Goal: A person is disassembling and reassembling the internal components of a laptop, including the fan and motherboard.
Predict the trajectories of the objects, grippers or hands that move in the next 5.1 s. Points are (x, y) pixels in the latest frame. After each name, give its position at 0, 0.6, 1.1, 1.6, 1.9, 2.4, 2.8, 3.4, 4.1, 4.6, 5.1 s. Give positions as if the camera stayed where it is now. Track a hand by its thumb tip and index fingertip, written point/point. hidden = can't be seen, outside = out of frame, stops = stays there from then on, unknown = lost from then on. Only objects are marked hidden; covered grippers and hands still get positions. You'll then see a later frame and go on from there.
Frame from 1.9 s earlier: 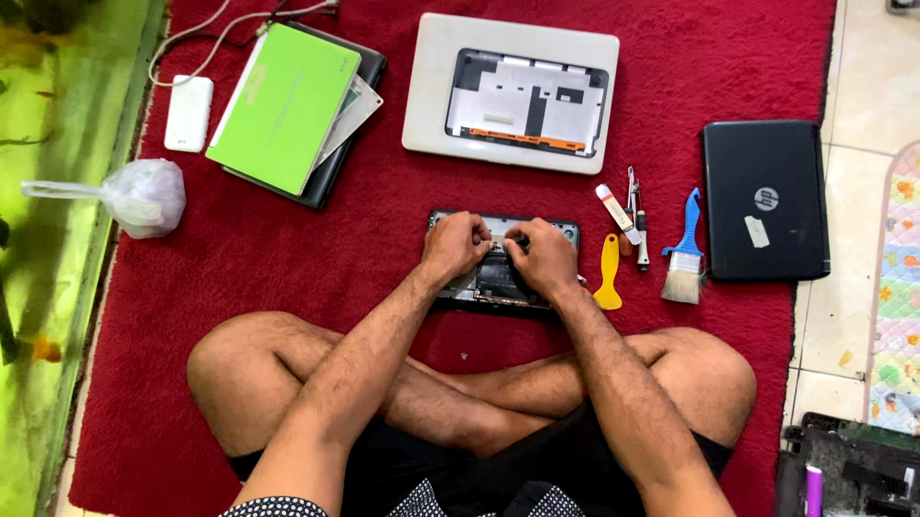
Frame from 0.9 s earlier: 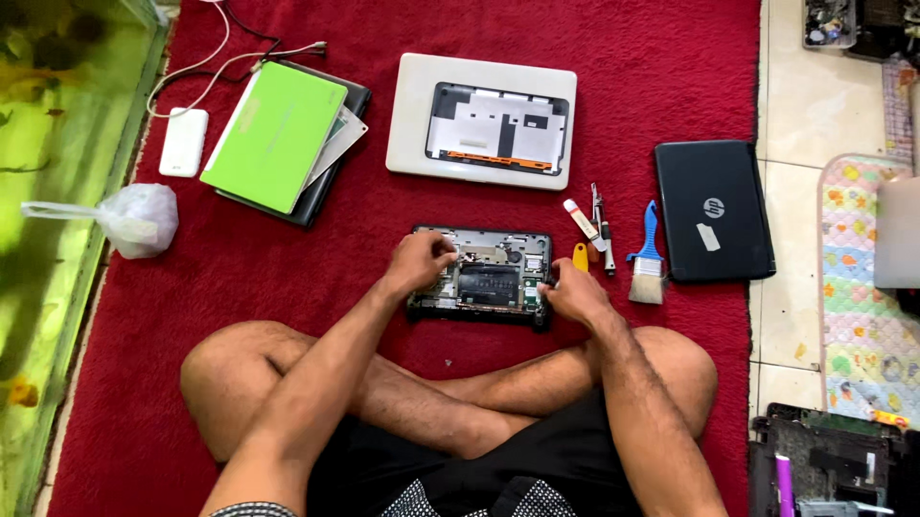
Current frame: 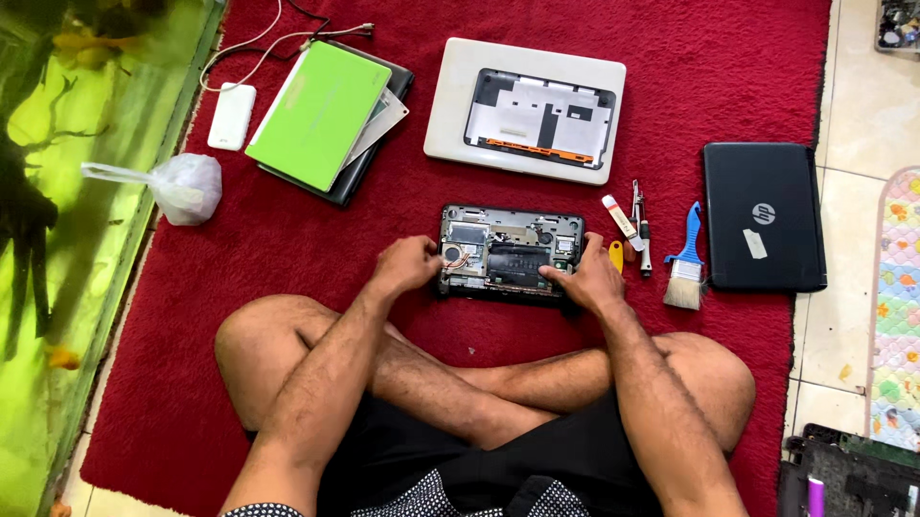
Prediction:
precision screwdriver with black and silver handle: hidden hidden (594, 277) (550, 259) (537, 257) (537, 260) (536, 265) (535, 270) (513, 288) hidden hidden
left hand: (442, 264)/(433, 247) (396, 235)/(396, 230) (396, 212)/(402, 224) (486, 268)/(488, 260) (485, 259)/(489, 254) (485, 255)/(489, 256) (486, 264)/(489, 263) (489, 265)/(494, 255) (490, 270)/(494, 255) (490, 271)/(494, 256) (481, 268)/(489, 265)
right hand: (544, 268)/(588, 237) (552, 266)/(590, 230) (606, 250)/(580, 259) (553, 257)/(550, 250) (534, 260)/(541, 248) (539, 262)/(545, 251) (535, 268)/(534, 258) (535, 272)/(538, 265) (507, 288)/(508, 283) (500, 283)/(503, 287) (484, 275)/(491, 276)

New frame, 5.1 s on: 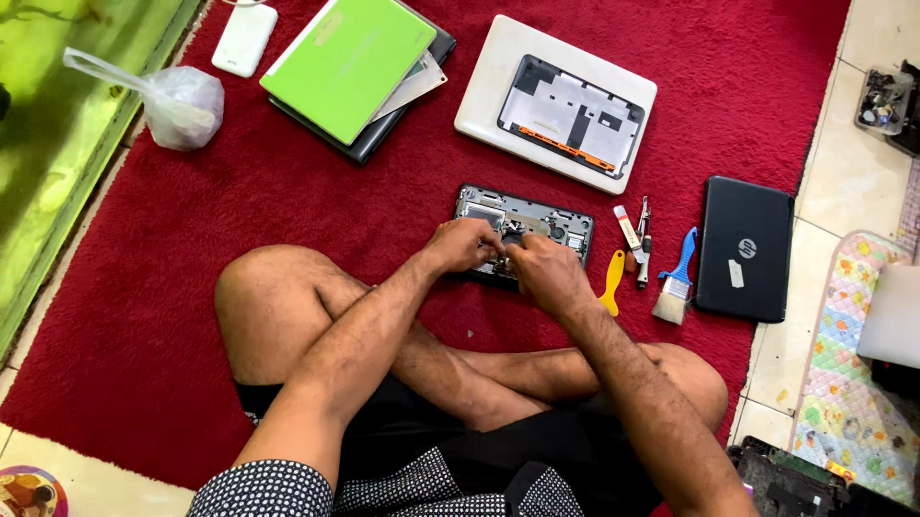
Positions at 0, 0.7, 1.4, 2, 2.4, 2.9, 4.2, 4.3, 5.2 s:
left hand: (496, 250)/(504, 249) (491, 270)/(504, 253) (497, 265)/(500, 252) (417, 206)/(419, 197) (420, 200)/(416, 200) (444, 195)/(442, 194) (490, 218)/(487, 216) (488, 221)/(485, 219) (510, 229)/(511, 223)
right hand: (510, 258)/(515, 260) (508, 254)/(511, 250) (515, 260)/(510, 244) (513, 263)/(511, 241) (512, 258)/(502, 240) (515, 270)/(499, 232) (509, 256)/(505, 230) (516, 264)/(504, 220) (565, 246)/(592, 235)

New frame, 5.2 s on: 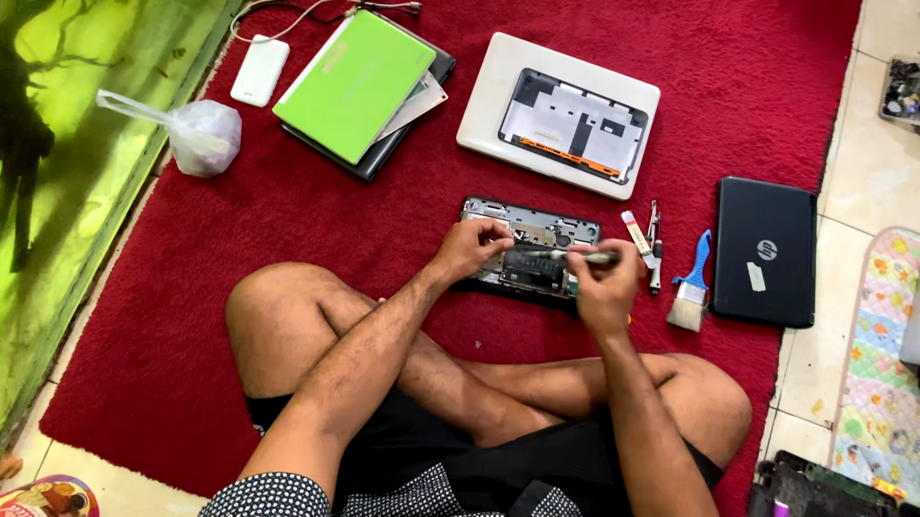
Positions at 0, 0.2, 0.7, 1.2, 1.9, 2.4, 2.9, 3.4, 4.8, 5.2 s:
precision screwdriver with black and silver handle: (578, 257) (592, 258) (584, 235) (587, 234) (585, 234) (580, 236) (592, 230) (561, 219) (550, 215) (566, 236)
left hand: (510, 241)/(511, 235) (520, 250)/(523, 242) (521, 234)/(520, 226) (524, 226)/(521, 215) (522, 224)/(519, 214) (520, 221)/(516, 211) (513, 254)/(514, 250) (520, 283)/(516, 282) (522, 274)/(518, 271) (491, 225)/(488, 233)
right hand: (563, 256)/(589, 244) (589, 254)/(617, 254) (577, 232)/(605, 229) (589, 227)/(615, 231) (584, 229)/(608, 233) (581, 231)/(604, 234) (588, 224)/(616, 228) (552, 215)/(575, 214) (539, 216)/(559, 206) (557, 230)/(583, 228)

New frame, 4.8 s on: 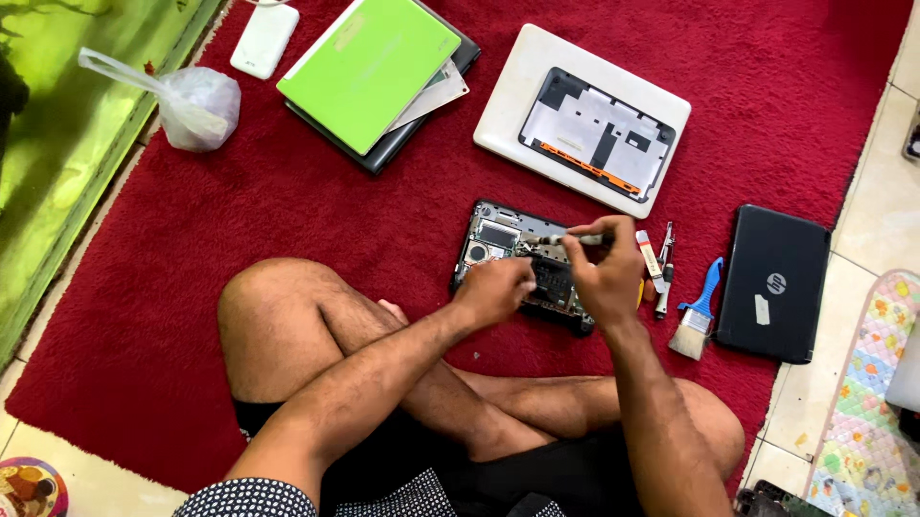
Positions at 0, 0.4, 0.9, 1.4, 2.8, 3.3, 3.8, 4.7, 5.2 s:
precision screwdriver with black and silver handle: (572, 240) (585, 261) (559, 260) (568, 260) (530, 229) (525, 231) (531, 230) (633, 286) (589, 266)
left hand: (532, 292)/(527, 287) (503, 236)/(499, 242) (509, 258)/(510, 254) (516, 271)/(519, 267) (519, 301)/(520, 304) (531, 307)/(529, 307) (534, 298)/(531, 296) (524, 249)/(526, 251) (504, 232)/(499, 231)
right hand: (561, 239)/(583, 231) (576, 254)/(603, 254) (551, 260)/(570, 261) (563, 256)/(581, 259) (527, 233)/(529, 213) (523, 239)/(522, 217) (526, 236)/(527, 216) (623, 274)/(650, 279) (582, 262)/(607, 259)

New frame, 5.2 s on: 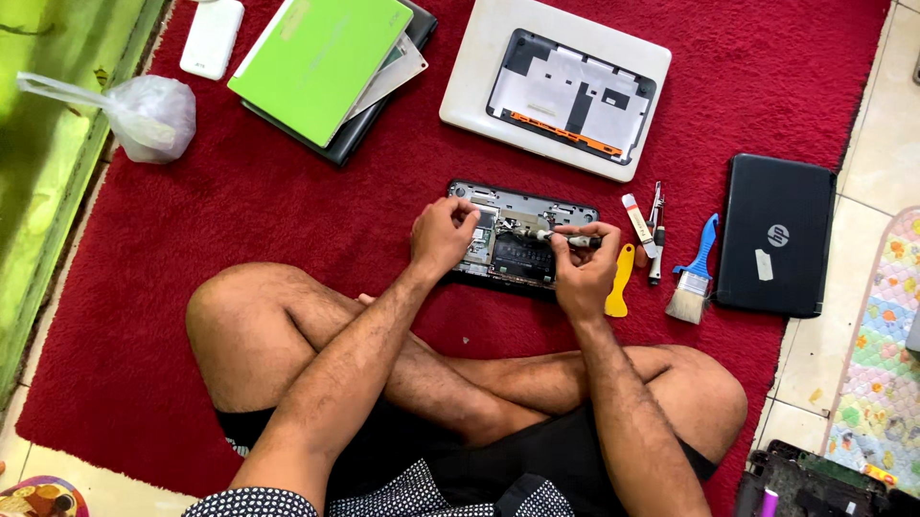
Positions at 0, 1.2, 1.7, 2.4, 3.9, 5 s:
precision screwdriver with black and silver handle: (566, 238) (546, 219) (519, 185) (469, 192) (530, 225) (556, 231)
left hand: (477, 212)/(473, 212) (490, 248)/(494, 245) (429, 202)/(429, 200) (424, 208)/(421, 208) (497, 237)/(500, 230) (491, 238)/(491, 231)
right hand: (558, 235)/(584, 229) (540, 214)/(529, 207) (508, 201)/(508, 182) (470, 216)/(482, 198) (531, 235)/(531, 220) (544, 250)/(549, 232)

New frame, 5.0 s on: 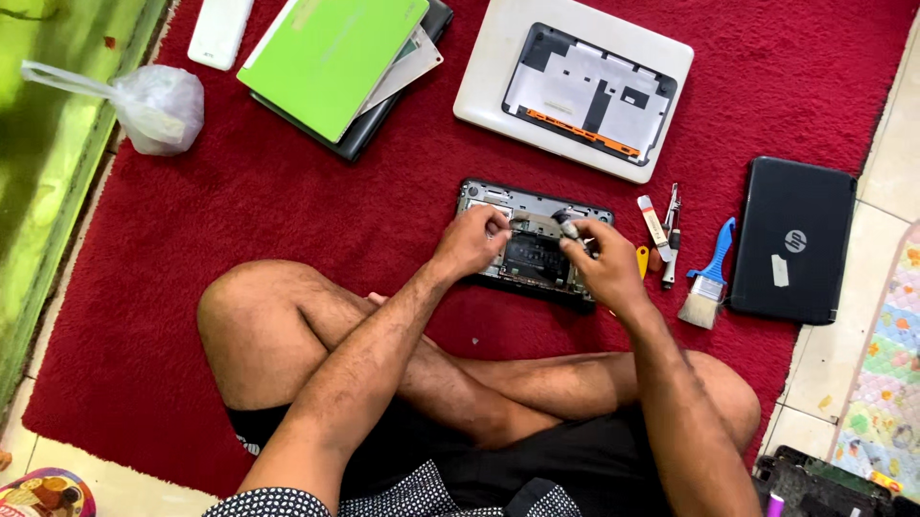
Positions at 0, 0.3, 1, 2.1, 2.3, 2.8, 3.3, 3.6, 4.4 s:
precision screwdriver with black and silver handle: (574, 233) (550, 271) (543, 273) hidden hidden (513, 277) stops
left hand: (506, 237)/(505, 230) (500, 222)/(502, 214) (484, 204)/(487, 198) (435, 172)/(447, 162) (447, 201)/(457, 194) (493, 263)/(497, 259) (490, 266)/(494, 264) (491, 267)/(497, 265) (496, 277)/(501, 267)
right hand: (560, 252)/(567, 233) (548, 273)/(559, 262) (539, 275)/(552, 266) (501, 268)/(500, 268) (508, 280)/(499, 270) (513, 293)/(512, 268) (521, 283)/(520, 273) (528, 285)/(517, 276) (524, 280)/(526, 274)

